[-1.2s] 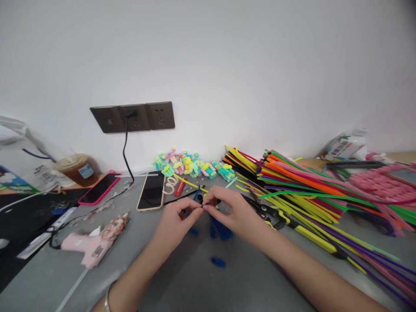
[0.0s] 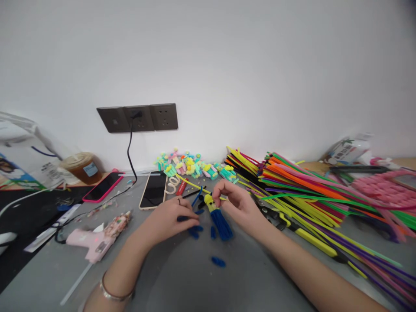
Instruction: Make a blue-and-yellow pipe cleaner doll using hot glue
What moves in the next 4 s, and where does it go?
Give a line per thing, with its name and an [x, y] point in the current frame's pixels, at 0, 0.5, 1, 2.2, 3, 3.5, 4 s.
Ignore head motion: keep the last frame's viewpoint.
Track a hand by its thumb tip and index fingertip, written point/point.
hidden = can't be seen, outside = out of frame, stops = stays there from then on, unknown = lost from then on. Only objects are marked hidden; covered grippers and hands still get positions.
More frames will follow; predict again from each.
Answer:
short folded blue pipe cleaner: [197, 228] [197, 228] [197, 228] [199, 204] [204, 203] [206, 210] [208, 215]
blue pipe cleaner: [196, 198] [188, 188] [223, 194] [227, 194] [227, 195] [227, 198] [227, 198]
left hand: [196, 219]/[198, 221] [183, 200]/[182, 206] [197, 206]/[199, 206] [202, 207]/[202, 200] [200, 205]/[200, 203] [201, 209]/[202, 208] [203, 213]/[203, 213]
right hand: [223, 203]/[217, 201] [219, 201]/[214, 200] [208, 194]/[204, 203] [205, 198]/[209, 200] [207, 202]/[209, 201] [213, 210]/[213, 209] [216, 214]/[215, 214]

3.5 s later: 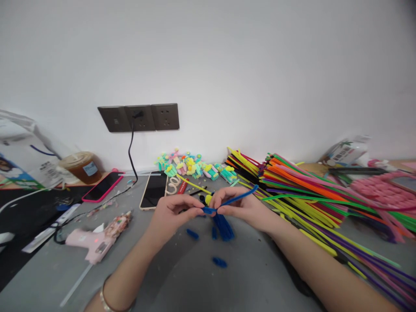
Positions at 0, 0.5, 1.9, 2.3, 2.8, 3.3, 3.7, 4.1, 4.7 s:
short folded blue pipe cleaner: [208, 211] [211, 216] [198, 219] stops
blue pipe cleaner: [234, 199] [234, 199] [221, 190] [221, 187] [226, 182] [230, 179] [220, 181] [202, 190] [201, 189]
blue pipe cleaner: [197, 214] [197, 214] [197, 214] [197, 214] [196, 211] [194, 182] [199, 173] [214, 184] [229, 199]
left hand: [204, 210]/[204, 209] [205, 214]/[206, 214] [185, 213]/[187, 212] [176, 213]/[184, 210] [184, 206]/[187, 206] [178, 188]/[182, 186] [189, 189]/[184, 186] [200, 197]/[194, 201] [207, 205]/[203, 210]
right hand: [216, 211]/[215, 210] [219, 215]/[217, 214] [212, 203]/[210, 203] [211, 197]/[211, 198] [213, 192]/[213, 192] [217, 186]/[214, 188] [211, 195]/[208, 196] [207, 203]/[208, 201] [207, 205]/[208, 202]

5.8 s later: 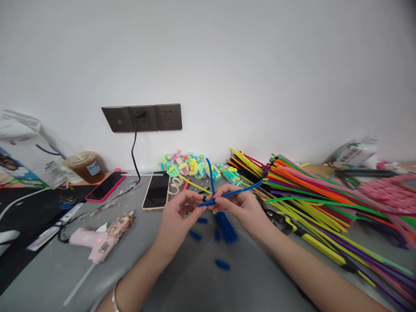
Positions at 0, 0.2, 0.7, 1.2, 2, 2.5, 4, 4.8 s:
blue pipe cleaner: [213, 182] [212, 179] [212, 180] [213, 179] [216, 186] [233, 201] [232, 210] [235, 208]
blue pipe cleaner: [234, 193] [234, 193] [237, 197] [240, 201] [243, 206] [239, 208] [230, 215] [235, 212]
left hand: [205, 206]/[203, 201] [204, 206]/[203, 203] [206, 208]/[204, 204] [207, 210]/[206, 207] [207, 208]/[205, 211] [220, 227]/[214, 230] [219, 237]/[214, 237] [218, 236]/[215, 236]
right hand: [213, 201]/[213, 200] [213, 201]/[215, 201] [214, 203]/[217, 203] [214, 204]/[219, 207] [218, 212]/[218, 214] [226, 232]/[225, 233] [227, 232]/[228, 238] [227, 235]/[229, 238]

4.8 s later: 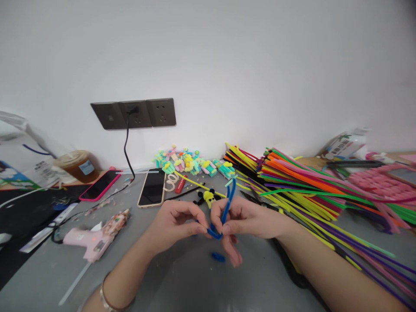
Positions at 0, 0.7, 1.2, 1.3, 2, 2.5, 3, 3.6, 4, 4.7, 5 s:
blue pipe cleaner: [228, 201] [216, 189] [204, 183] [206, 188] [200, 189] stops
blue pipe cleaner: [228, 205] [217, 192] [207, 185] [212, 177] [209, 183] [199, 196] [212, 196] [209, 187] [215, 190] [220, 189] [215, 195]
left hand: [211, 229]/[208, 229] [203, 213]/[201, 216] [199, 206]/[200, 208] [198, 206]/[199, 207] [205, 202]/[201, 206] [212, 209]/[198, 214] [206, 206]/[205, 206] [207, 209]/[209, 206] [202, 206]/[206, 204] [204, 207]/[208, 208] [215, 213]/[214, 220]
right hand: [220, 227]/[222, 230] [216, 202]/[215, 203] [203, 200]/[213, 201] [206, 193]/[216, 196] [203, 192]/[208, 198] [197, 206]/[204, 206] [202, 204]/[208, 207] [206, 200]/[213, 204] [205, 201]/[210, 204] [210, 194]/[211, 199] [207, 205]/[210, 211]

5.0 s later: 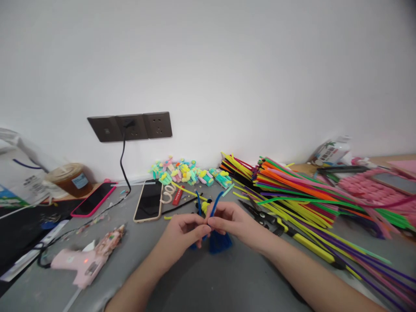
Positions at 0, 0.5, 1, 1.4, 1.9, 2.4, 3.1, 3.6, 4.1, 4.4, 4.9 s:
blue pipe cleaner: [214, 208] [211, 213] [215, 211] [219, 226] [206, 228] [208, 231] [207, 225] [207, 229] stops
left hand: [215, 227]/[213, 235] [217, 229]/[215, 235] [213, 223]/[204, 231] [206, 217]/[199, 226] [203, 214]/[198, 222] [202, 212]/[198, 222] [204, 222]/[199, 223] [214, 231]/[212, 239] [212, 231]/[209, 238] [212, 228]/[208, 237] [211, 227]/[202, 235]
right hand: [206, 220]/[209, 225] [205, 221]/[208, 225] [206, 216]/[207, 218] [207, 221]/[208, 228] [206, 228]/[206, 234] [205, 228]/[203, 233] [210, 225]/[213, 230] [205, 222]/[210, 228] [204, 224]/[206, 227] [204, 224]/[205, 224] [210, 225]/[210, 234]

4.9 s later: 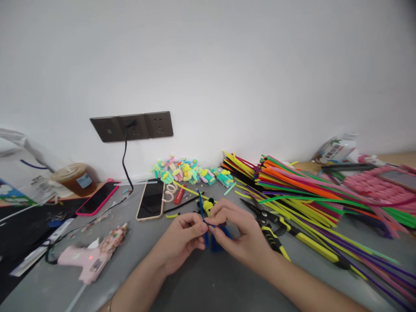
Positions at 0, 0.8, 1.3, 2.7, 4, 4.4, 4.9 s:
blue pipe cleaner: [201, 203] [201, 203] [201, 203] [201, 203] [200, 201] [214, 190] [199, 194]
blue pipe cleaner: [207, 229] [203, 225] [205, 225] [205, 214] [202, 210] [201, 208] [200, 218]
left hand: [211, 225]/[202, 233] [204, 215]/[202, 212] [204, 216]/[199, 221] [204, 217]/[203, 212] [198, 210]/[199, 208] [195, 209]/[198, 207] [202, 213]/[203, 217]
right hand: [211, 223]/[210, 232] [211, 225]/[199, 223] [206, 227]/[204, 226] [207, 215]/[209, 213] [209, 229]/[205, 230] [218, 194]/[221, 200] [208, 216]/[206, 213]

